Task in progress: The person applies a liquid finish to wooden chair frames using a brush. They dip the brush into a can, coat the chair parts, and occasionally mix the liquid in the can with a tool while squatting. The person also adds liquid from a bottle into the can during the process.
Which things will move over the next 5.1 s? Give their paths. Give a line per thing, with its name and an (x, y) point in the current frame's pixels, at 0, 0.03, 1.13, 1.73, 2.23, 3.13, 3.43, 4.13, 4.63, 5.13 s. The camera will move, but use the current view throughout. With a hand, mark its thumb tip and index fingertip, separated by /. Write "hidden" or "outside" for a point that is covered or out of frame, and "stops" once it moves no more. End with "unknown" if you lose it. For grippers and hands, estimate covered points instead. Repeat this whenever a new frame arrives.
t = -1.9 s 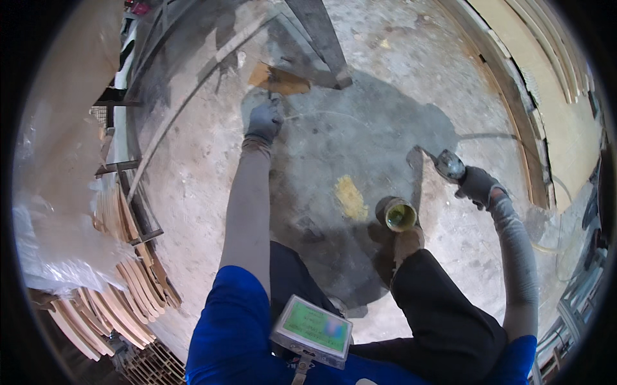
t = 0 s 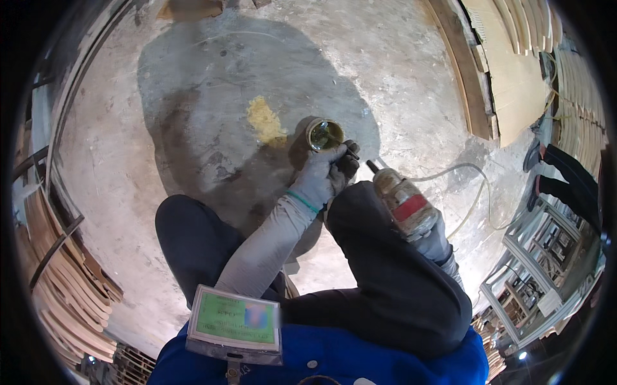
pneumatic drill with red label: (403, 202) (402, 205) (357, 197) (354, 199) (359, 201) (360, 206) (357, 209) (352, 204) (358, 206) (350, 205)
metal mixing bit: (346, 152) (349, 152) (334, 148) (327, 148) (334, 147) (334, 150) (331, 152) (331, 144) (334, 147) (327, 147)
left hand: (342, 145)/(350, 144) (342, 146)/(350, 144) (340, 149)/(348, 154) (332, 150)/(343, 156) (341, 151)/(347, 158) (340, 151)/(346, 160) stops
right hand: (395, 230)/(401, 205) (395, 231)/(400, 206) (371, 222)/(380, 200) (367, 221)/(381, 204) (372, 224)/(385, 206) (377, 222)/(390, 208) (375, 225)/(387, 210) (371, 222)/(383, 205) (378, 221)/(387, 206) (370, 223)/(382, 206)

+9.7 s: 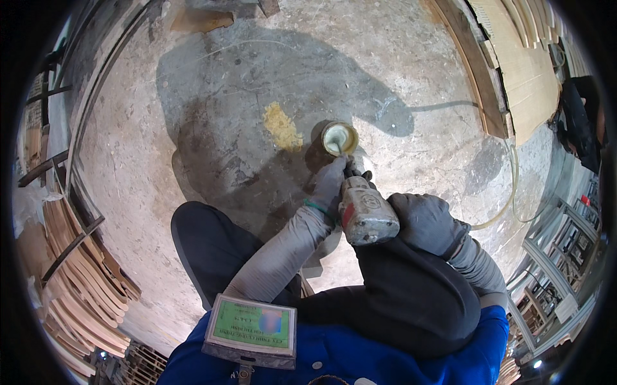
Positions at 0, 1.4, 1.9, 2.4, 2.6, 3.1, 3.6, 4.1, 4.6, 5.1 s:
pneumatic drill with red label: (366, 211) (382, 132) (406, 146) (404, 144) (404, 144) (404, 144) (404, 144) hidden hidden hidden
metal mixing bit: (341, 152) (220, 37) (214, 31) (214, 31) (214, 31) hidden hidden hidden hidden hidden
glue can with flat grey base: (338, 139) (338, 139) (338, 139) (334, 129) (326, 127) (377, 288) hidden hidden hidden hidden
left hand: (345, 153)/(356, 162) (237, 48)/(245, 50) (245, 100)/(247, 96) (335, 159)/(338, 153) (312, 159)/(316, 148) (316, 324)/(336, 283) unknown
right hand: (389, 225)/(397, 210) (399, 151)/(403, 126) (410, 152)/(412, 135) (346, 159)/(347, 157) (419, 150)/(408, 131) (389, 254)/(402, 217) unknown

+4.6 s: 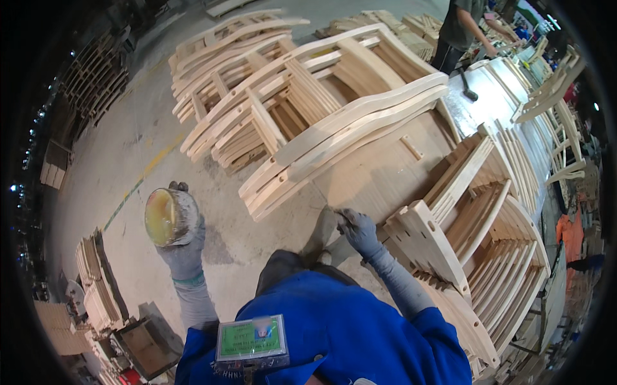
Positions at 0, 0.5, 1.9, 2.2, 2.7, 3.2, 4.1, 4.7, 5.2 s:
glue can with flat grey base: (171, 217) (180, 168) (188, 161) (228, 138) (236, 136) (247, 138) (237, 150) (234, 155) (242, 143)
thin wooden brush stick: (328, 205) (326, 203) (284, 61) (264, 92) (274, 109) (288, 119) (342, 84) (333, 86) (324, 81)
left hand: (163, 216)/(169, 191) (160, 168)/(182, 146) (165, 158)/(186, 143) (239, 144)/(215, 125) (212, 130)/(223, 120) (235, 139)/(235, 123) (217, 143)/(237, 135) (215, 148)/(233, 141) (248, 142)/(236, 127)
right hand: (338, 222)/(339, 214) (340, 227)/(337, 220) (295, 63)/(290, 58) (289, 79)/(290, 66) (264, 122)/(263, 111) (296, 110)/(292, 114) (332, 91)/(338, 92) (327, 96)/(334, 94) (332, 75)/(334, 71)

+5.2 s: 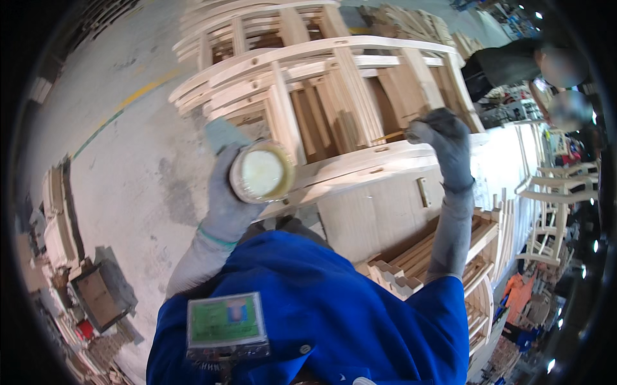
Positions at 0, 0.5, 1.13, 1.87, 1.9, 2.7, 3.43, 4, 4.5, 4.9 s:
glue can with flat grey base: (262, 172) (271, 174) (275, 145) (215, 164) (216, 164) (214, 164) (223, 146) (237, 182) (220, 205) (220, 186)
thin wooden brush stick: (403, 132) (358, 168) (342, 101) (361, 32) (357, 32) (355, 34) (359, 85) (317, 220) (282, 265) (276, 287)
left hand: (275, 184)/(261, 149) (250, 174)/(263, 146) (243, 128)/(272, 119) (183, 158)/(213, 141) (184, 157)/(214, 141) (187, 161)/(211, 143) (184, 134)/(222, 119) (209, 134)/(259, 149) (188, 173)/(228, 156) (187, 169)/(217, 141)
right hand: (418, 133)/(421, 126) (337, 178)/(338, 168) (365, 87)/(355, 89) (350, 33)/(356, 33) (349, 34)/(356, 34) (349, 36)/(355, 35) (357, 92)/(369, 79) (303, 224)/(304, 212) (259, 255)/(263, 246) (264, 280)/(280, 271)

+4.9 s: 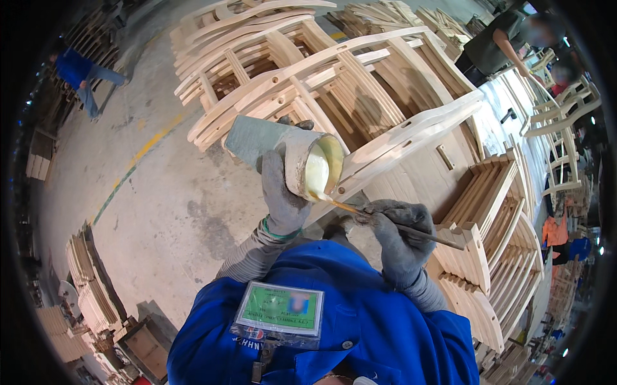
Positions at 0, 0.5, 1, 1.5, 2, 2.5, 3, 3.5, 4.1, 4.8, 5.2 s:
glue can with flat grey base: (311, 167) (318, 174) (314, 189) (312, 205) (328, 189) (322, 175) (327, 188) (345, 195) (411, 194) (435, 167) (435, 167)
thin wooden brush stick: (390, 223) (391, 191) (358, 160) (326, 273) (386, 206) (390, 217) (386, 219) (408, 226) (464, 209) (426, 195) (427, 174)
left hand: (279, 158)/(297, 132) (277, 148)/(309, 137) (300, 177)/(306, 155) (308, 156)/(335, 161) (313, 153)/(333, 144) (320, 181)/(306, 148) (317, 186)/(309, 154) (326, 167)/(348, 154) (416, 165)/(419, 170) (438, 149)/(437, 147) (401, 171)/(398, 165)
right hand: (380, 221)/(389, 210) (371, 195)/(379, 183) (328, 173)/(329, 166) (326, 269)/(326, 266) (356, 199)/(359, 189) (376, 210)/(383, 204) (368, 208)/(388, 210) (404, 229)/(410, 236) (442, 233)/(453, 216) (412, 208)/(422, 197) (411, 188)/(419, 177)

